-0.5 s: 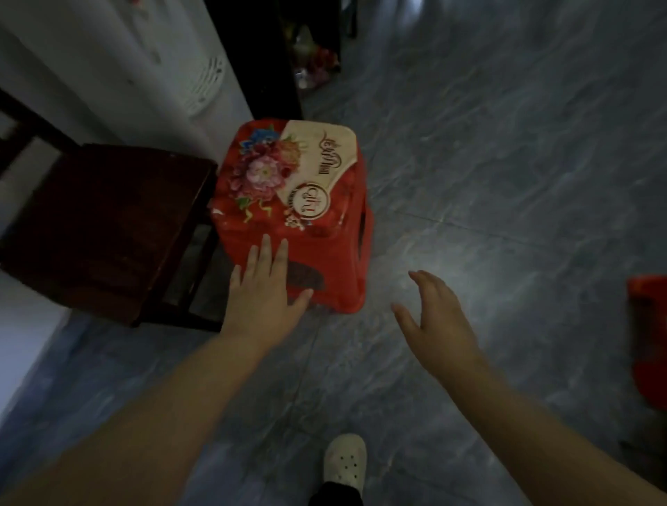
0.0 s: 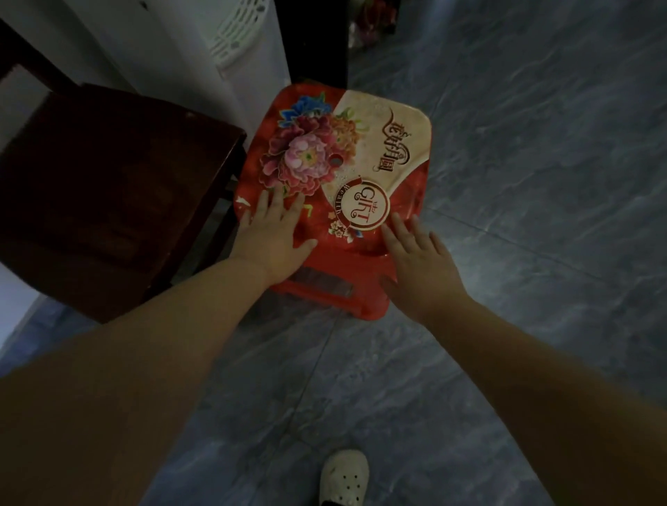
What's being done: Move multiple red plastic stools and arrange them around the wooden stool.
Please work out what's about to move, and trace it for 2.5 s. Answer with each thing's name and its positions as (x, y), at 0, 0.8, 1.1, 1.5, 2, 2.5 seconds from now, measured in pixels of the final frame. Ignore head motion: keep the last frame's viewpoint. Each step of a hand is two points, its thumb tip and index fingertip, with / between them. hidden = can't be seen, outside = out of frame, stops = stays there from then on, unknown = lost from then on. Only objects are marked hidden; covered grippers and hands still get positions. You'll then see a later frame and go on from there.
red plastic stool with floral seat: (333, 186) (383, 284) (399, 306) (445, 379) outside outside
left hand: (316, 237)/(299, 185) (367, 376)/(341, 323) (350, 312)/(292, 257) (396, 380)/(333, 305) outside outside
right hand: (375, 266)/(386, 213) (428, 393)/(439, 346) (436, 362)/(476, 329) (491, 392)/(521, 377) outside outside

